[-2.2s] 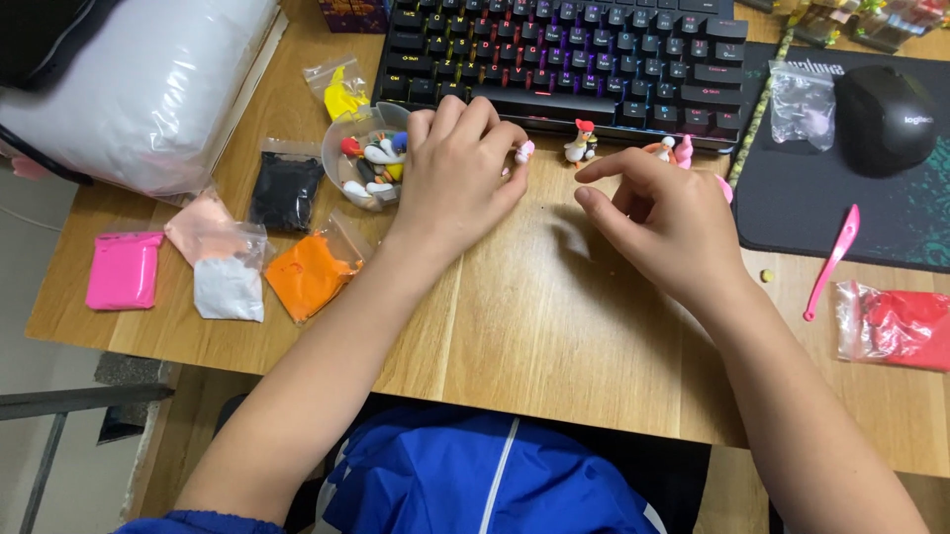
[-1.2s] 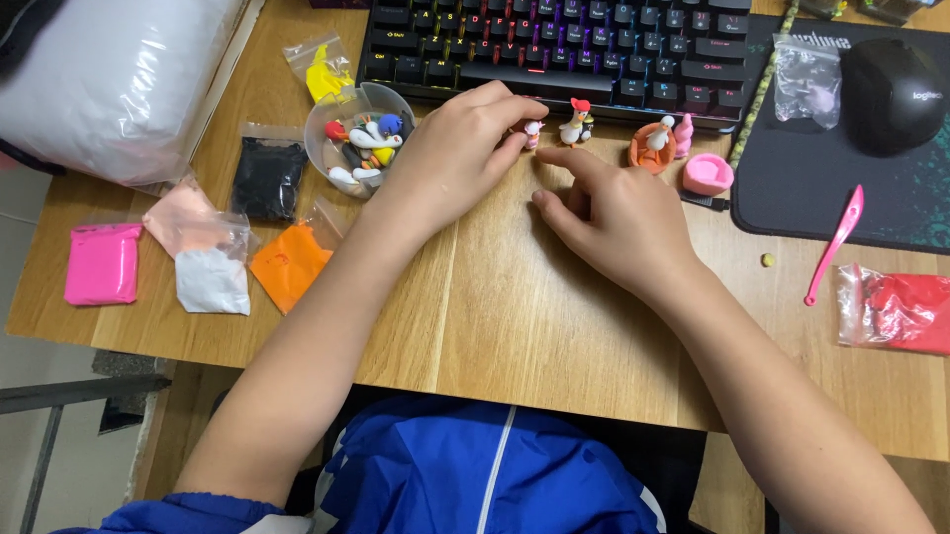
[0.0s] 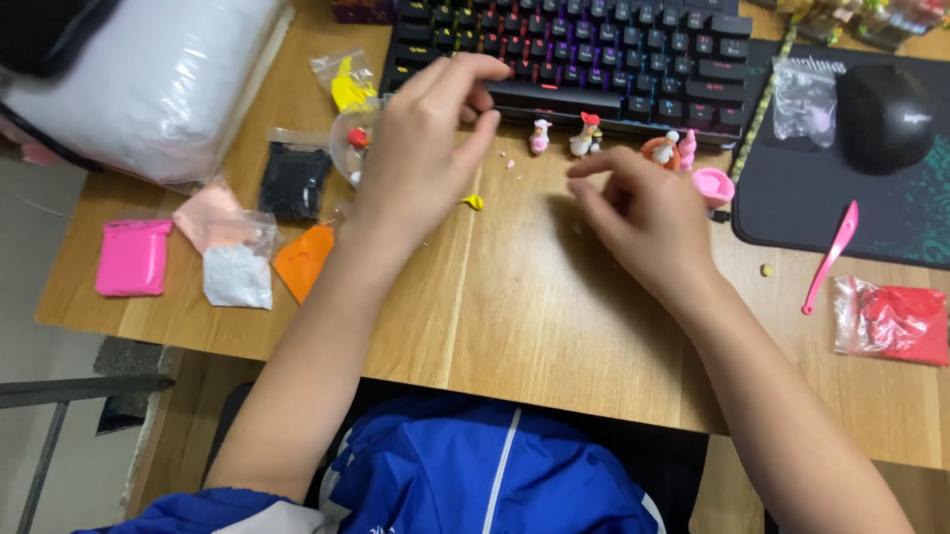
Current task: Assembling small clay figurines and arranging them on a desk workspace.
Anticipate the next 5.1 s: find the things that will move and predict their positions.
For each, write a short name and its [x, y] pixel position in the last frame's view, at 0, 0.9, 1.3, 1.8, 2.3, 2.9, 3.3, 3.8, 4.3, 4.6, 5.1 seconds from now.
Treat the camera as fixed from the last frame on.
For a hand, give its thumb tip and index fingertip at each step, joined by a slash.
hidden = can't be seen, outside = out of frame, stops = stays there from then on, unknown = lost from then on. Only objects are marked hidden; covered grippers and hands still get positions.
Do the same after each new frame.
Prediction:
left hand: [485, 117]/[504, 80] [396, 287]/[396, 257] [372, 273]/[362, 247] [376, 254]/[367, 229] [389, 231]/[382, 233] [420, 245]/[411, 251] [433, 251]/[413, 256] [414, 204]/[402, 214] [388, 196]/[389, 210] [398, 198]/[390, 215] [416, 225]/[402, 228]
right hand: [580, 185]/[575, 176] [609, 269]/[628, 270] [457, 293]/[473, 283] [449, 262]/[447, 258] [466, 252]/[459, 247] [524, 184]/[526, 173] [516, 183]/[526, 175] [514, 168]/[519, 162] [505, 161]/[508, 151] [509, 156]/[526, 148] [515, 164]/[520, 155]

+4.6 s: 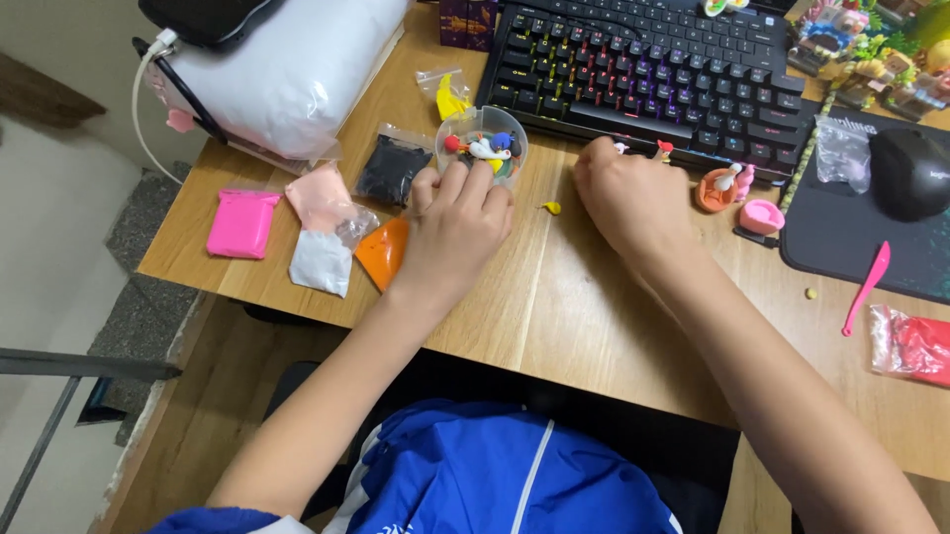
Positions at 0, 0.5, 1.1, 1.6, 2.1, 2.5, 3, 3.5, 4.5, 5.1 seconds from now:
left hand: [498, 195]/[489, 208] [510, 220]/[498, 221] [512, 225]/[502, 224] [562, 172]/[549, 168] [561, 176]/[547, 169] [517, 192]/[514, 179] [496, 224]/[495, 215] [476, 203]/[472, 200] stops
right hand: [593, 170]/[605, 165] [595, 178]/[598, 171] [590, 176]/[603, 174] [575, 177]/[578, 174] [572, 176]/[576, 180] [634, 193]/[622, 191] [637, 211]/[648, 219] [586, 178]/[587, 168] [585, 187]/[583, 176] [636, 149]/[630, 181]

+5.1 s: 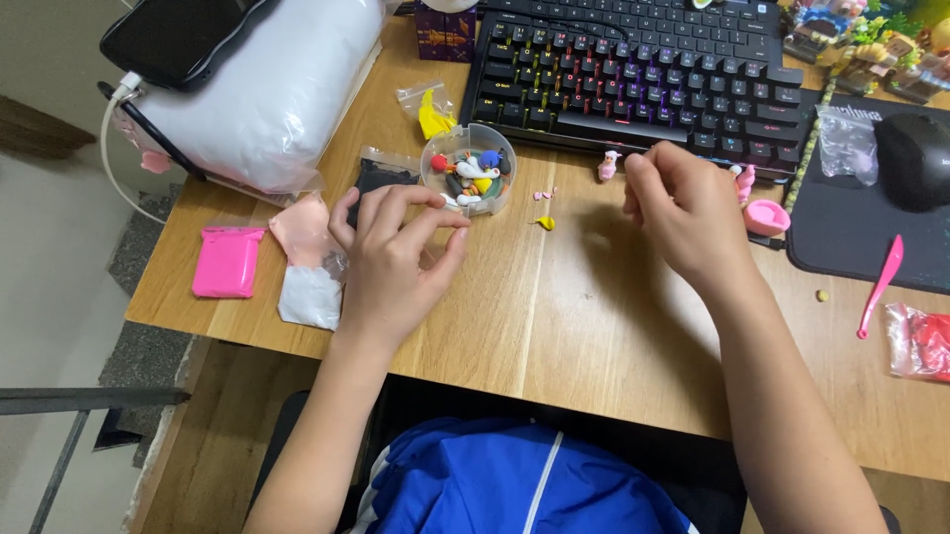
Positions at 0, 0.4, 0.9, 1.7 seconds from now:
bag of orange clay: hidden hidden [412, 285] [486, 314]
left hand: [463, 230]/[459, 227] [463, 229]/[461, 228] [445, 307]/[421, 240] [501, 327]/[498, 273]
right hand: [627, 163]/[623, 196] [623, 146]/[604, 179] [620, 158]/[602, 186] [557, 220]/[571, 232]

